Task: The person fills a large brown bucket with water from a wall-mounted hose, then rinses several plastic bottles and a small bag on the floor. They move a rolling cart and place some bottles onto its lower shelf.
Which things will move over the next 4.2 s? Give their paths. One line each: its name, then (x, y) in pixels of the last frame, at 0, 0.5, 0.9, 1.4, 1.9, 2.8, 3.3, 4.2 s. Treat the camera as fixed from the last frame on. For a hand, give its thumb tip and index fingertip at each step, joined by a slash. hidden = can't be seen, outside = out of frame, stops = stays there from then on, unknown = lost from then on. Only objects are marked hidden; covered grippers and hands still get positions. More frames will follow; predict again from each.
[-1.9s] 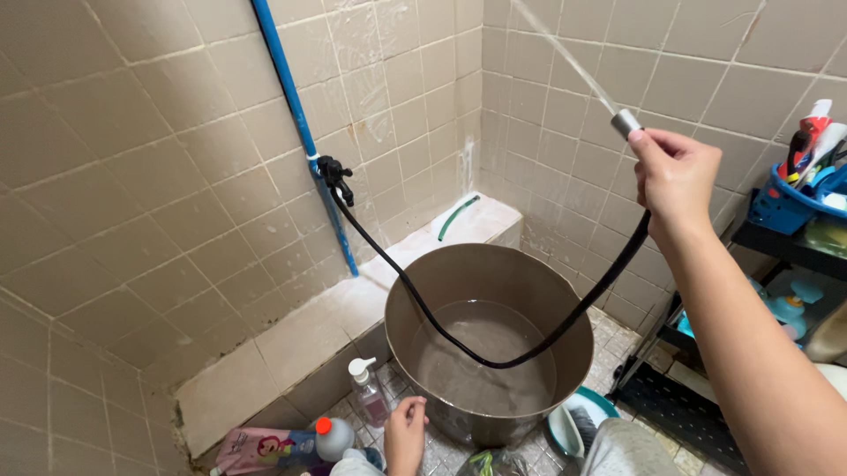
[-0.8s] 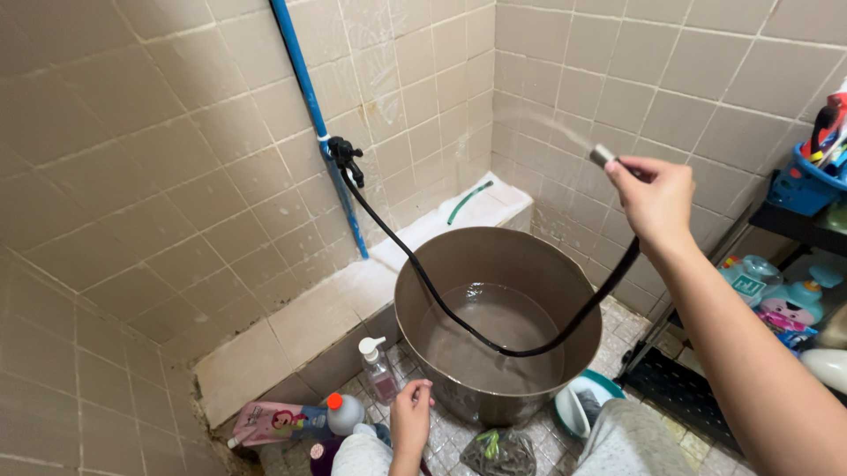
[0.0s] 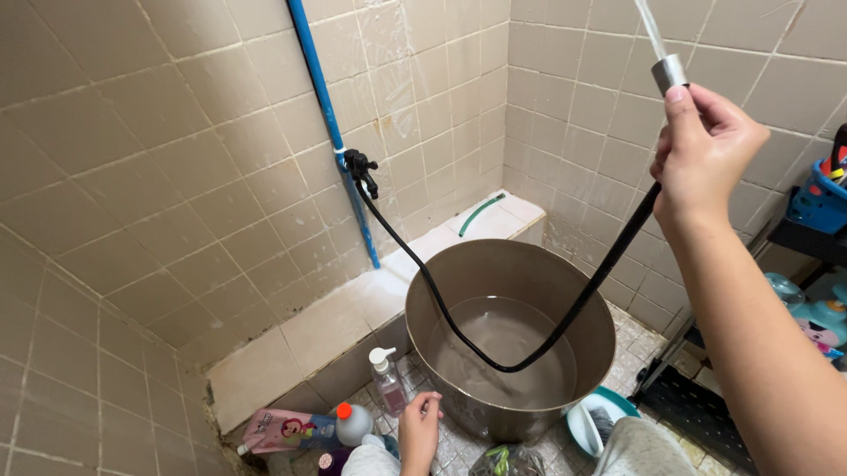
black hose with metal nozzle: (511, 369) (514, 352) (500, 367) (490, 366) (494, 364) (499, 376) (507, 379) (485, 364)
right hand: (672, 89)/(665, 87) (633, 96)/(630, 94) (592, 106)/(590, 101) (562, 105)/(559, 100) (551, 122)/(549, 118) (538, 207)/(545, 202) (536, 243)/(544, 238) (500, 84)/(503, 85)

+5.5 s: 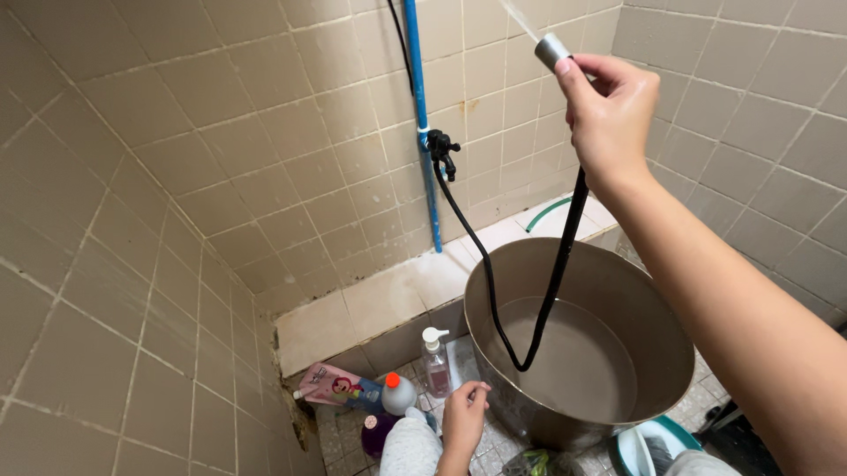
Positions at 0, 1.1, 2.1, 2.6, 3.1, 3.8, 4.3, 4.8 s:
black hose with metal nozzle: (523, 368) (533, 382) (536, 382) (531, 379) (501, 383) (485, 378) (458, 372) (464, 378)
right hand: (561, 64)/(560, 64) (529, 213)/(538, 207) (555, 212)/(566, 207) (558, 115)/(563, 115) (532, 116)/(536, 115) (456, 124)/(459, 119) (413, 126)/(418, 122) (419, 147)/(422, 142)

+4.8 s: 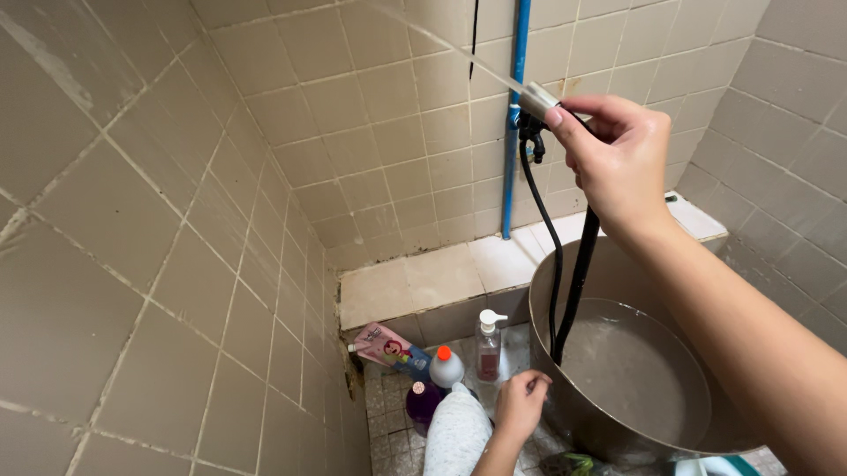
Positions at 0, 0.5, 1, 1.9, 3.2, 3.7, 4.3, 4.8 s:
black hose with metal nozzle: (556, 360) (558, 360) (581, 387) (576, 385) (568, 388) (576, 397) (574, 394) (583, 402)
right hand: (552, 114)/(553, 110) (596, 140)/(601, 137) (648, 168)/(655, 167) (551, 253)/(558, 243) (526, 301)/(532, 292) (550, 302)/(556, 292) (546, 300)/(554, 290) (599, 282)/(608, 272)

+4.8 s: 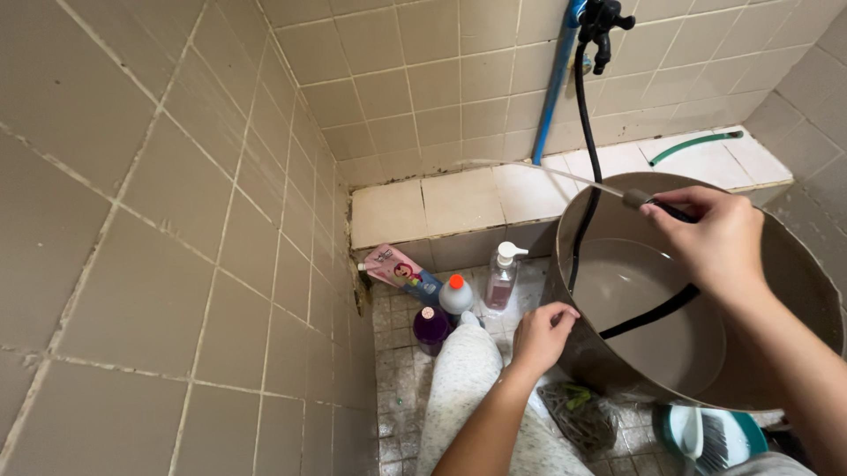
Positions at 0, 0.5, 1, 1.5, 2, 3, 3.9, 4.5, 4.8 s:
black hose with metal nozzle: (605, 335) (616, 344) (614, 335) (620, 334) (645, 336) (686, 334) (691, 338) (691, 342) (691, 346)
right hand: (650, 211)/(661, 200) (684, 214)/(698, 203) (690, 203)/(708, 190) (744, 194)/(765, 184) (839, 183)/outside outside outside outside outside

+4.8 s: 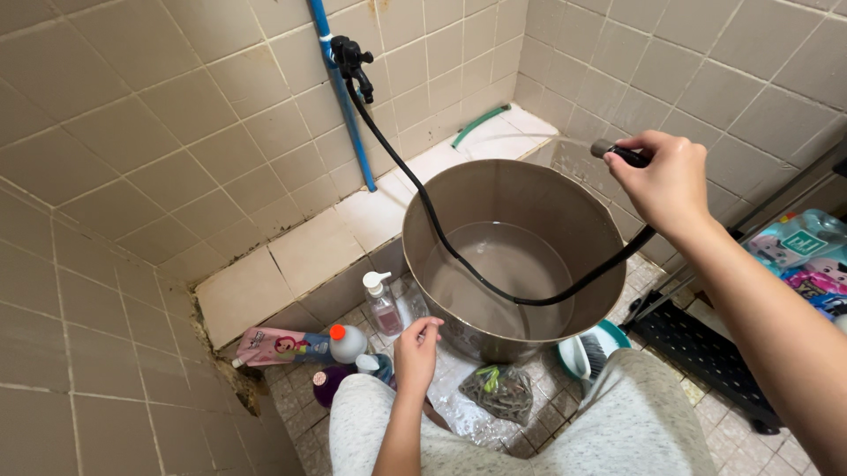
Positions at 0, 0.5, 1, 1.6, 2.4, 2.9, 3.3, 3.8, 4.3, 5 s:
right hand: (609, 155)/(621, 146) (631, 149)/(645, 137) (622, 154)/(635, 144) (632, 146)/(648, 136) (642, 159)/(654, 151) (628, 160)/(642, 150) (628, 162)/(642, 153) (626, 153)/(641, 143) (626, 146)/(643, 134) (598, 162)/(611, 150)

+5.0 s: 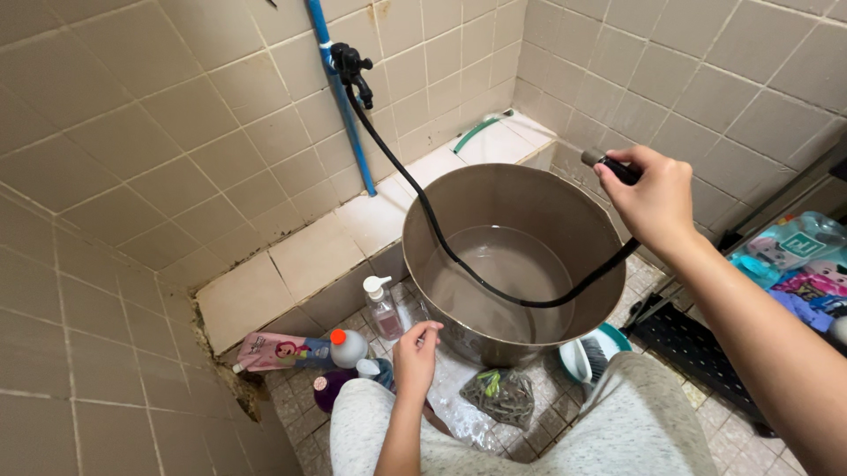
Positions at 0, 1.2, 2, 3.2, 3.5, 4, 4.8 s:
black hose with metal nozzle: (521, 303) (503, 315) (491, 322) (477, 345) (442, 339) (438, 337) (469, 343)
right hand: (600, 167)/(612, 155) (576, 169)/(582, 163) (536, 182)/(544, 170) (449, 237)/(451, 222) (398, 258)/(401, 248) (394, 276)/(394, 264) (502, 199)/(514, 187)

